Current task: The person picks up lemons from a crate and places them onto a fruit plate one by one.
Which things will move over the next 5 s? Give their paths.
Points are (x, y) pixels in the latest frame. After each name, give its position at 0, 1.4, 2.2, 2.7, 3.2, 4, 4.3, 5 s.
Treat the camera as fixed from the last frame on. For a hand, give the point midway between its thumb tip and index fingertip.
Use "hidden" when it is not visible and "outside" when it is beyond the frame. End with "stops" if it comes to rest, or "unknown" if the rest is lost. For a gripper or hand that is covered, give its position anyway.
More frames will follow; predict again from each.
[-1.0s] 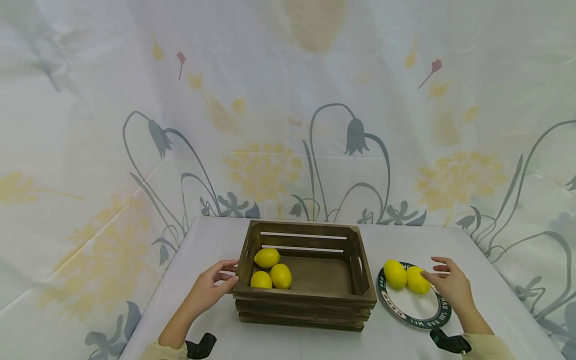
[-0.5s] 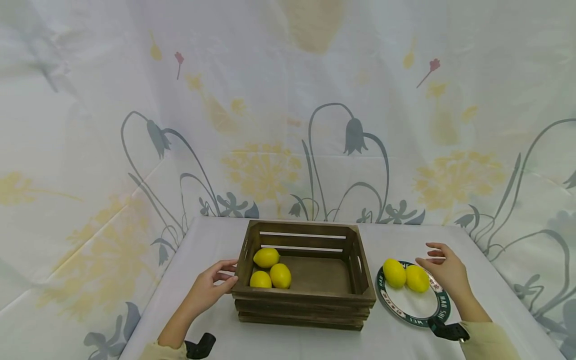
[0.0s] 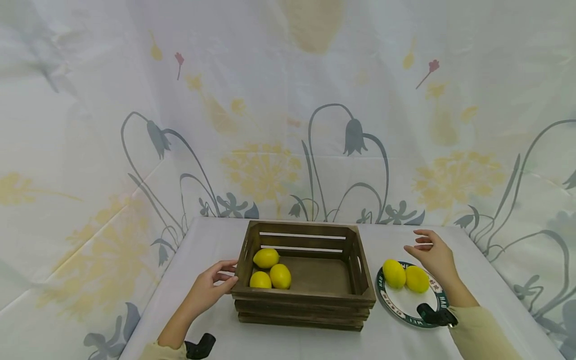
right hand: (410, 237) (374, 214) (348, 211) (332, 216) (317, 223) (299, 242) (292, 250) (285, 270)

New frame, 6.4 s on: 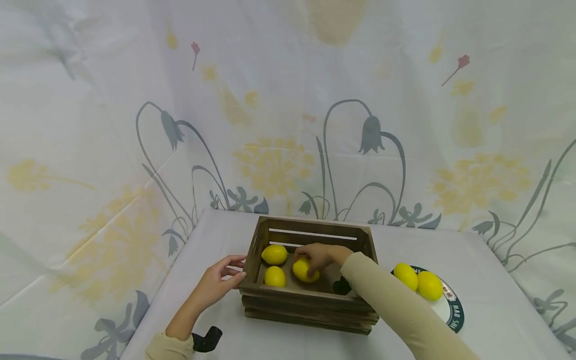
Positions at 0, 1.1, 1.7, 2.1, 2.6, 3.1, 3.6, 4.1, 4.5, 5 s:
yellow lemon: (305, 270) (295, 235) (311, 223) (327, 221) (342, 223) (360, 230) (379, 237) (396, 245) (407, 258) (417, 270)
right hand: (303, 269) (296, 233) (315, 220) (330, 217) (346, 220) (364, 225) (383, 233) (399, 241) (409, 252) (420, 264)

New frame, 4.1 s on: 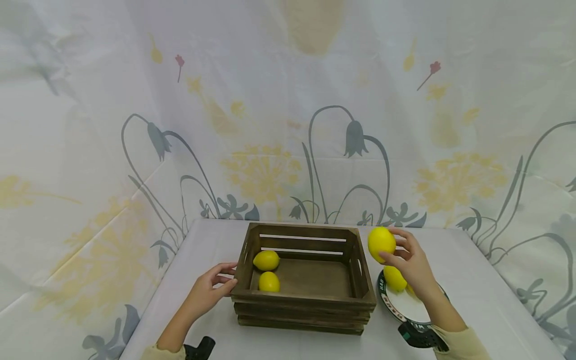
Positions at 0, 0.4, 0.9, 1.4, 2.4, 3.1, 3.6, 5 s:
yellow lemon: (382, 244) (393, 256) (403, 268) (413, 276) (440, 285) (434, 297) stops
right hand: (385, 240) (396, 250) (407, 261) (415, 268) (448, 275) (435, 289) (437, 290) (428, 261)

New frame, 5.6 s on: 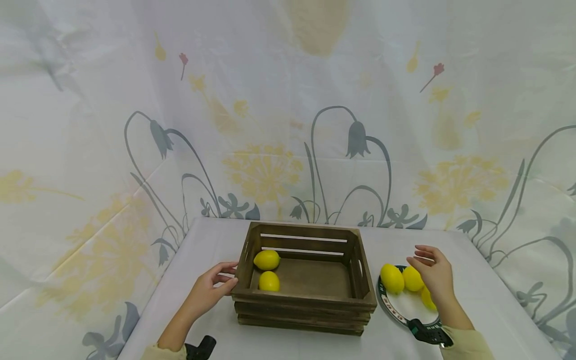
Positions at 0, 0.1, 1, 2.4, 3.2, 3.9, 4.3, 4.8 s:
right hand: (414, 250) (411, 248) (394, 232) (356, 216) (330, 220) (302, 231) (287, 251) (278, 265)

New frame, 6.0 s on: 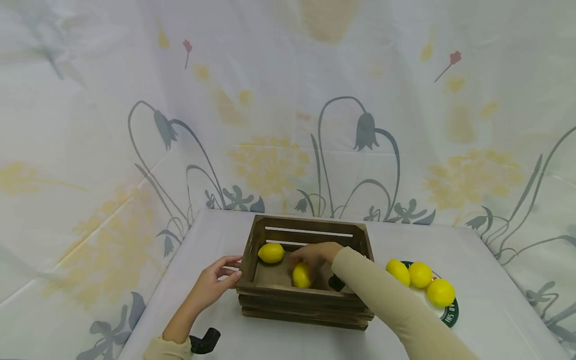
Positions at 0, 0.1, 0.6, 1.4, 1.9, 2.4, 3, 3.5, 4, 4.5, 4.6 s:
yellow lemon: (302, 275) (308, 271) (308, 268) (300, 233) (310, 217) (325, 207) (344, 205) (362, 209) (375, 217) (387, 230) (389, 233)
right hand: (304, 273) (309, 270) (309, 268) (301, 233) (312, 217) (328, 207) (348, 205) (364, 209) (377, 217) (390, 228) (392, 231)

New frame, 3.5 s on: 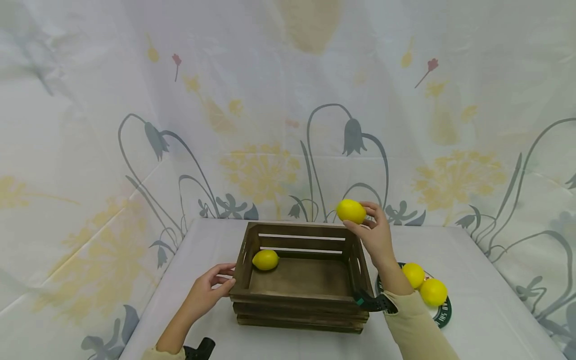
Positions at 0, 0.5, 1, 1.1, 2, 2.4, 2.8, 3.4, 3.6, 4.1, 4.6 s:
yellow lemon: (351, 212) (364, 220) (376, 232) (379, 234) (393, 257) (394, 271) (395, 285) (397, 297) stops
right hand: (354, 212) (367, 219) (380, 230) (382, 233) (395, 255) (397, 267) (396, 282) (398, 293) (399, 294) (411, 289) (415, 268)

